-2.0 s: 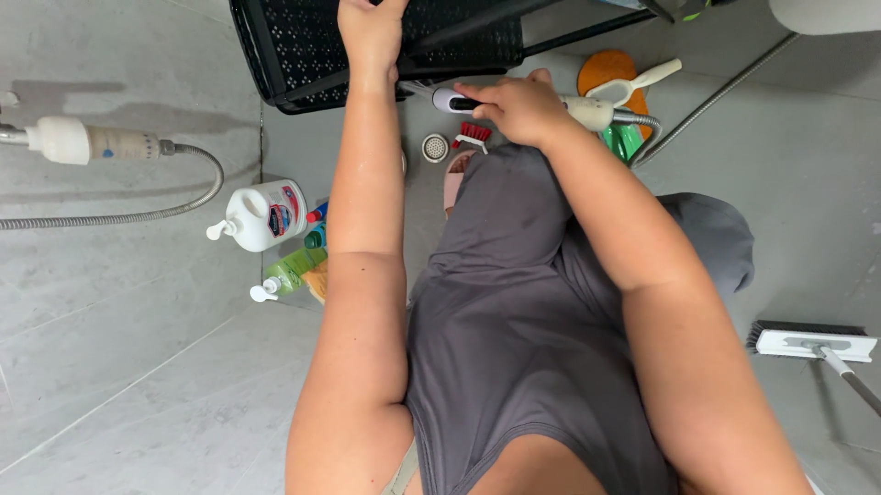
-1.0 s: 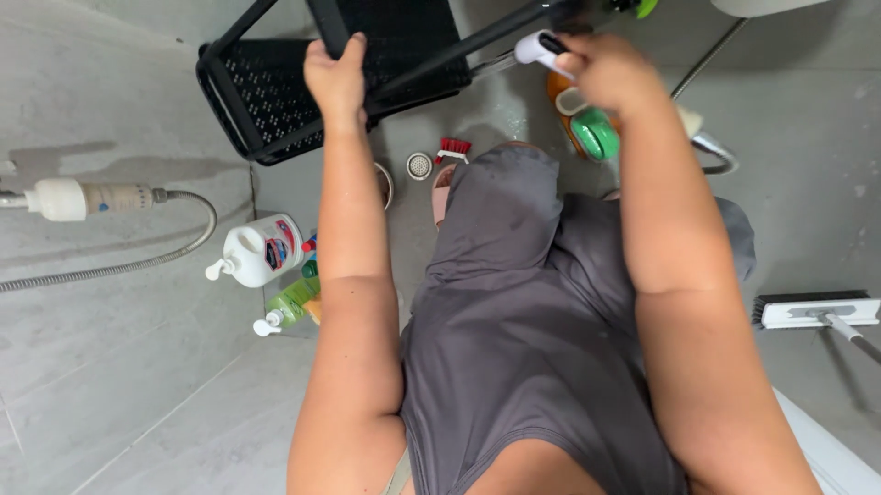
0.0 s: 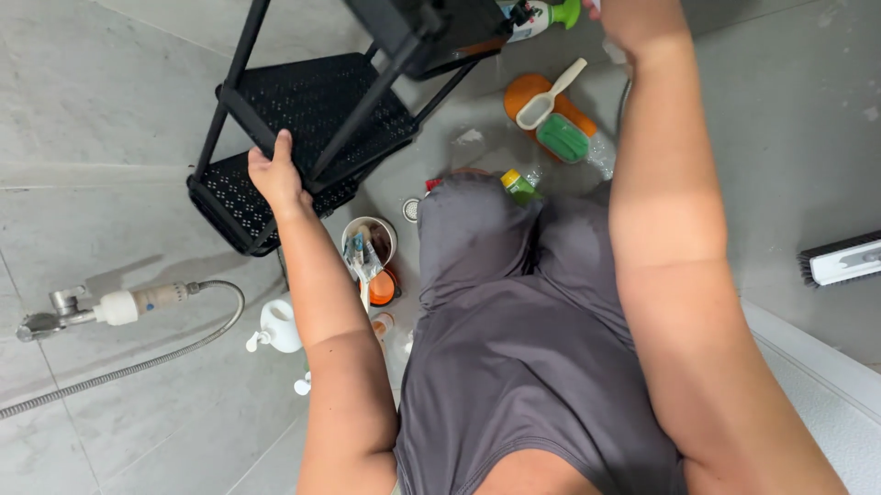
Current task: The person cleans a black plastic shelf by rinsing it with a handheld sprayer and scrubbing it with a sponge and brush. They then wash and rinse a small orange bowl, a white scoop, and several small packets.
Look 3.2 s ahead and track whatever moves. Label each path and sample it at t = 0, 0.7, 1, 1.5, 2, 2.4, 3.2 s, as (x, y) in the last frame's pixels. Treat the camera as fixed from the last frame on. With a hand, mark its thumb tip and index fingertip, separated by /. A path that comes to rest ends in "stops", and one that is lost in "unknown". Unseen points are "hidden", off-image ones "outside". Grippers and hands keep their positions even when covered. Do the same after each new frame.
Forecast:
black plastic shelf rack: (330, 110) (318, 157) (322, 155) (345, 143) (360, 144) (380, 150) (348, 173)
white handheld sprayer: (577, 41) (564, 41) (559, 41) (519, 63) (505, 82) (498, 86) (464, 74)
left hand: (282, 131)/(278, 132) (335, 122)/(317, 126) (366, 115)/(340, 118) (390, 109)/(366, 102) (420, 122)/(410, 108) (462, 226)/(467, 211) (444, 165)/(438, 155)

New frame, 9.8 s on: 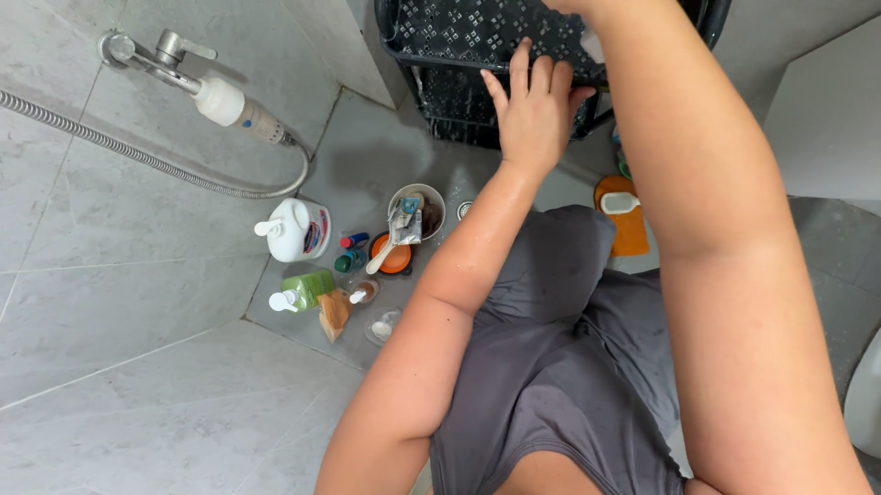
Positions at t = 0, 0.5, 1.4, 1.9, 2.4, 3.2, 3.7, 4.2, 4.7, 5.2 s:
black plastic shelf rack: (496, 48) (509, 30) outside outside outside outside outside (523, 20) (506, 53) (506, 53)
white handheld sprayer: hidden hidden outside outside outside outside outside (710, 128) (668, 160) (659, 176)
left hand: (589, 88)/(564, 72) (592, 70)/(569, 51) (584, 35)/outside (586, 38)/outside (609, 31)/(583, 10) (613, 37)/(586, 15) (618, 47)/(593, 22) (551, 1)/outside (585, 174)/(575, 140) (633, 201)/(639, 171)

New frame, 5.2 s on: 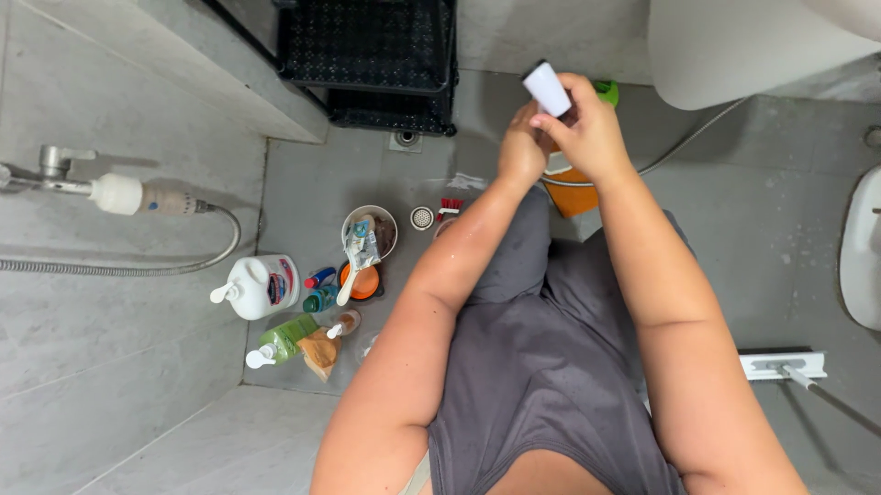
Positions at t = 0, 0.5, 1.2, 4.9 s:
white handheld sprayer: (548, 91) (513, 76) (602, 177) (628, 182)
white scrub brush with handle: (557, 164) (557, 164) (606, 143) (599, 158)
left hand: (552, 126)/(545, 96) (565, 99)/(566, 91) (606, 144)/(604, 136) unknown
right hand: (532, 120)/(552, 85) (576, 151)/(601, 107) (619, 216)/(634, 204) unknown

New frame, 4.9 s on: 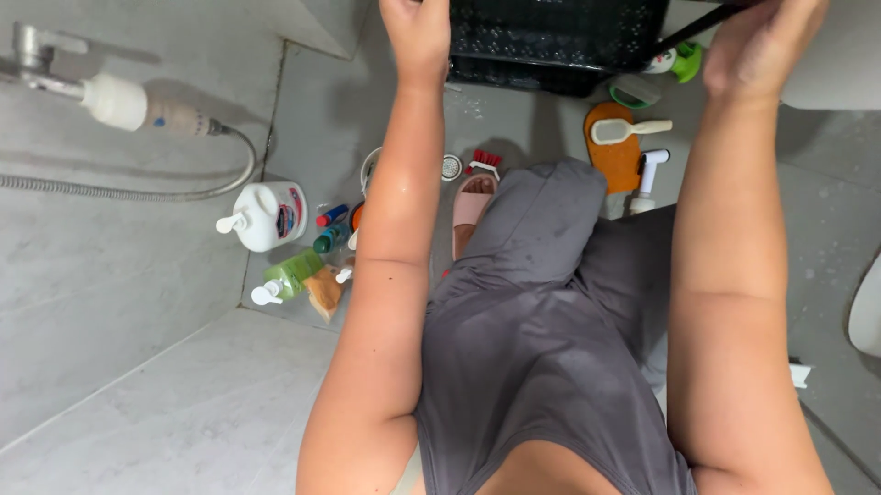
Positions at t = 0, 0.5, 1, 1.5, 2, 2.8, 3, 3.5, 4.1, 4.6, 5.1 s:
black plastic shelf rack: hidden hidden (595, 72) (564, 68) stops
bunch of small blue and white sachets: (371, 174) (371, 174) (371, 174) (371, 174) (339, 151) (335, 72) (350, 92) (381, 143) (399, 152) (416, 146) (410, 187)

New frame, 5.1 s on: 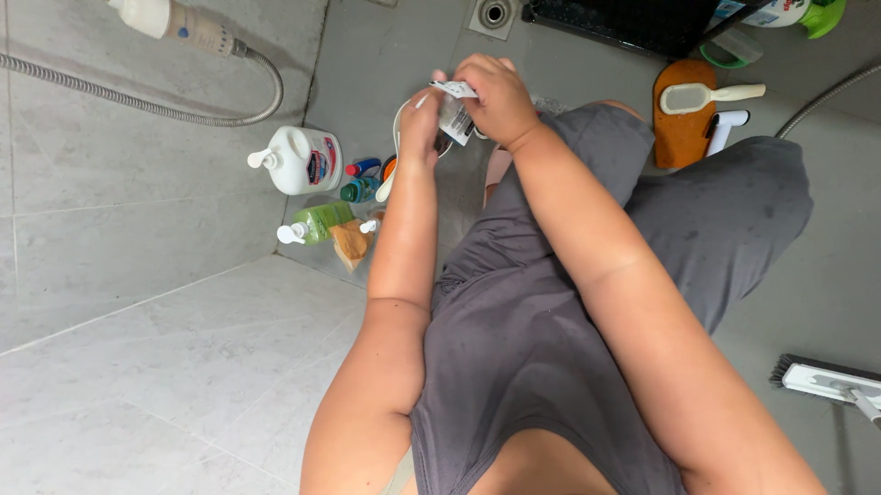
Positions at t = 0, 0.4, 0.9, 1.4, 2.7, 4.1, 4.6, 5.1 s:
bunch of small blue and white sachets: (457, 104) (434, 116) (477, 77) (464, 90) (406, 78) (581, 23) (480, 93) (480, 128)
left hand: (439, 87)/(448, 88) (418, 89)/(425, 91) (418, 88)/(401, 72) (452, 82)/(460, 86) (389, 84)/(389, 71) (565, 38)/outside (440, 64)/(438, 65) (487, 96)/(484, 93)
right hand: (461, 94)/(459, 83) (445, 130)/(442, 124) (510, 29)/(480, 37) (458, 89)/(467, 71) (492, 77)/(486, 71) (723, 25)/outside (525, 98)/(517, 91) (496, 90)/(501, 91)

